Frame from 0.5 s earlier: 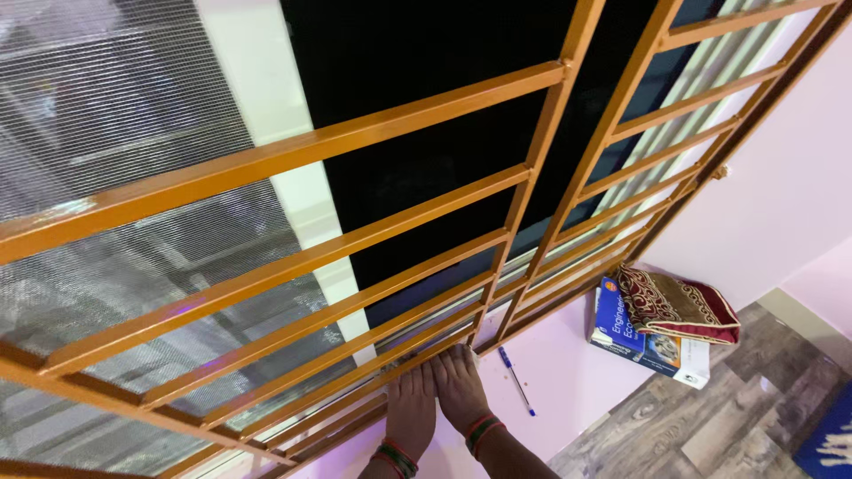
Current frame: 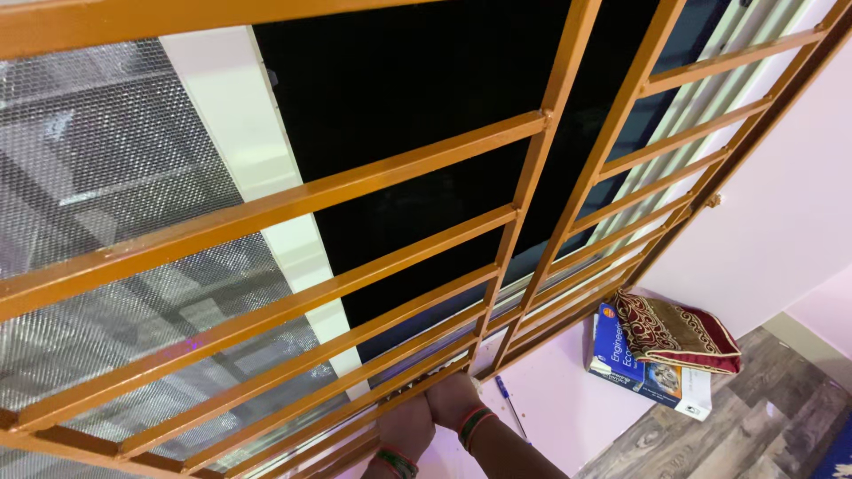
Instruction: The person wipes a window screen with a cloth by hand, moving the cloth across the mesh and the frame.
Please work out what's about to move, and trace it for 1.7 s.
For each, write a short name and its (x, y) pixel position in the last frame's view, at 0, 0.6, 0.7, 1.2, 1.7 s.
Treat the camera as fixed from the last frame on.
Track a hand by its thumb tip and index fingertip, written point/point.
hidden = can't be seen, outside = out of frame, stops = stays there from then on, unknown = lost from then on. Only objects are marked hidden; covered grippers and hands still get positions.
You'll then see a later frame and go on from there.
small whitish cloth: (474, 385) (463, 388) (457, 392) (409, 427) (385, 434)
left hand: (424, 405)/(421, 380) (402, 412)/(403, 398) (392, 421)/(393, 409) (340, 456)/(340, 439) (322, 478)/(319, 439)
right hand: (416, 390)/(411, 368) (405, 396)/(396, 370) (398, 401)/(389, 376) (348, 435)/(351, 421) (348, 468)/(330, 432)

